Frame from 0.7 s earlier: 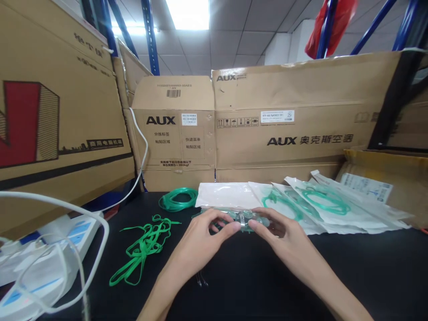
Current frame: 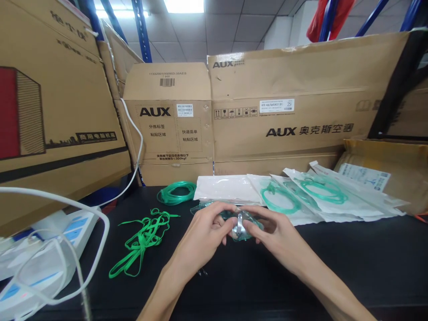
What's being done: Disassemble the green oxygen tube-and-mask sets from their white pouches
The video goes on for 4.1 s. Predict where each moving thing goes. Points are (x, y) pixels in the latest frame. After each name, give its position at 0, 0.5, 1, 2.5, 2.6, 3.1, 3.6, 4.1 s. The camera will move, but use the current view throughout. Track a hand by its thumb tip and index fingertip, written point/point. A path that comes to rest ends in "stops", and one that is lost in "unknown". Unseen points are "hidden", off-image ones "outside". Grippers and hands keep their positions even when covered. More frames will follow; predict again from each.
clear green oxygen mask: (241, 225) (241, 222) (245, 224) (251, 229) (250, 228) (251, 230) (253, 225) (251, 239)
silver metal nose clip: (239, 224) (241, 214) (243, 216) (241, 225) (239, 226) (239, 231) (218, 248) (197, 265)
left hand: (237, 218)/(238, 211) (243, 219)/(245, 224) (244, 220)/(245, 226) (245, 235)/(248, 219) (244, 237)/(245, 221) (243, 242)/(244, 226) (224, 266)/(219, 261) (205, 275)/(202, 266)
right hand: (242, 220)/(234, 206) (245, 217)/(236, 204) (247, 219)/(235, 210) (248, 226)/(246, 221) (249, 240)/(245, 220) (253, 237)/(247, 218) (254, 229)/(251, 214) (254, 247)/(250, 230)

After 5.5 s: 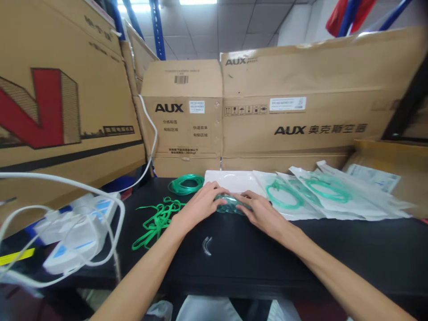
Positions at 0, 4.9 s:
left hand: (227, 201)/(231, 195) (222, 186)/(220, 184)

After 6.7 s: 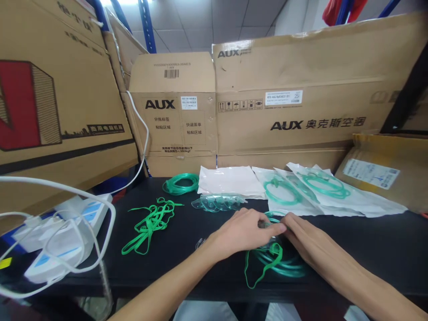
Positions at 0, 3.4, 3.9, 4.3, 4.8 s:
coiled green oxygen tube: (284, 248) (293, 242) (181, 173) (181, 181) (181, 181)
clear green oxygen mask: (269, 232) (240, 228) stops
green elastic strap: (262, 264) (234, 251) (234, 251) (234, 251) (235, 255)
left hand: (288, 227)/(274, 237) (310, 205)/(299, 212) (177, 160)/(173, 163) (183, 160)/(178, 160) (233, 240)/(234, 224)

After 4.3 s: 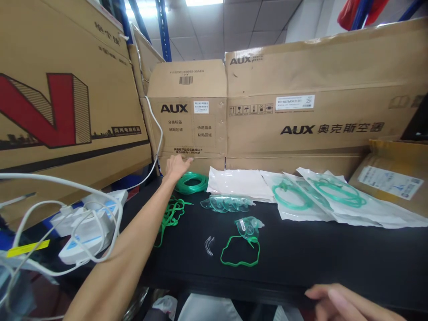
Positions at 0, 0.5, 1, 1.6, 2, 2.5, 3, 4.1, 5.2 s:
clear green oxygen mask: (249, 226) (248, 229) (255, 213) (266, 214) (282, 211) (320, 197) (272, 212) (280, 212) (307, 198)
green elastic strap: (241, 251) (241, 256) (246, 249) (253, 251) (260, 254) (260, 232) (272, 269) (259, 263) hidden
silver metal nose clip: (242, 225) (241, 228) (256, 208) hidden hidden hidden hidden (271, 208) (298, 194)
left hand: (194, 161)/(189, 160) (241, 240)/(242, 225) (248, 216)/(247, 225) (251, 212)/(256, 215) (246, 206)/(251, 206) (231, 192)/(230, 195) (274, 228)/(283, 241) (270, 227)/(266, 238) unknown

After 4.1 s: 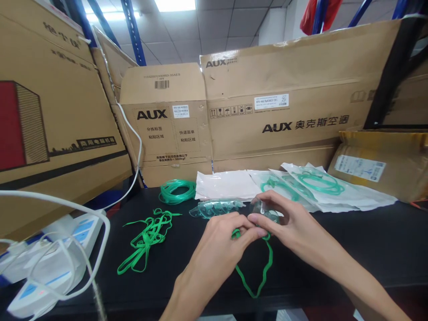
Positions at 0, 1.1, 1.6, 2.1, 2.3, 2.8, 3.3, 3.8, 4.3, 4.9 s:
clear green oxygen mask: (269, 212) (293, 194) (283, 208) (253, 226) (248, 215) (249, 216) (247, 221) (253, 211) (247, 216) (251, 223)
green elastic strap: (255, 267) hidden (156, 225) hidden hidden hidden hidden hidden hidden hidden
silver metal nose clip: (261, 207) (286, 190) (274, 204) (243, 221) (241, 212) (245, 215) (246, 217) (250, 206) (244, 207) (246, 214)
right hand: (252, 214)/(253, 209) (278, 198)/(276, 190) (267, 215)/(264, 201) (244, 237)/(237, 209) (247, 226)/(237, 200) (253, 214)/(243, 199) (249, 216)/(239, 199) (252, 207)/(245, 196) (248, 213)/(238, 198) (249, 213)/(237, 201)

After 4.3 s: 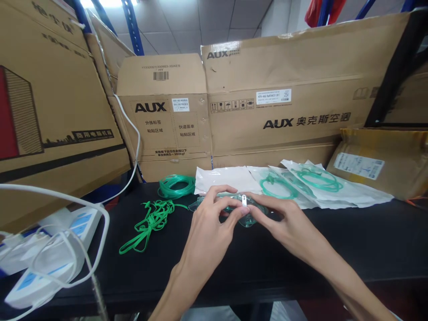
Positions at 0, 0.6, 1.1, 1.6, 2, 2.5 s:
clear green oxygen mask: (247, 211) (251, 218) (253, 216) (253, 214) (256, 222) (254, 224)
silver metal nose clip: (244, 202) (247, 209) (243, 211) (241, 210) (222, 229) (198, 254)
left hand: (245, 208)/(248, 211) (248, 214)/(252, 200) (247, 222)/(249, 204) (244, 218)/(246, 204) (223, 239)/(223, 238) (205, 258)/(202, 255)
right hand: (248, 208)/(238, 193) (249, 208)/(238, 196) (255, 229)/(249, 204) (256, 225)/(248, 202) (259, 231)/(251, 210) (260, 233)/(251, 211)

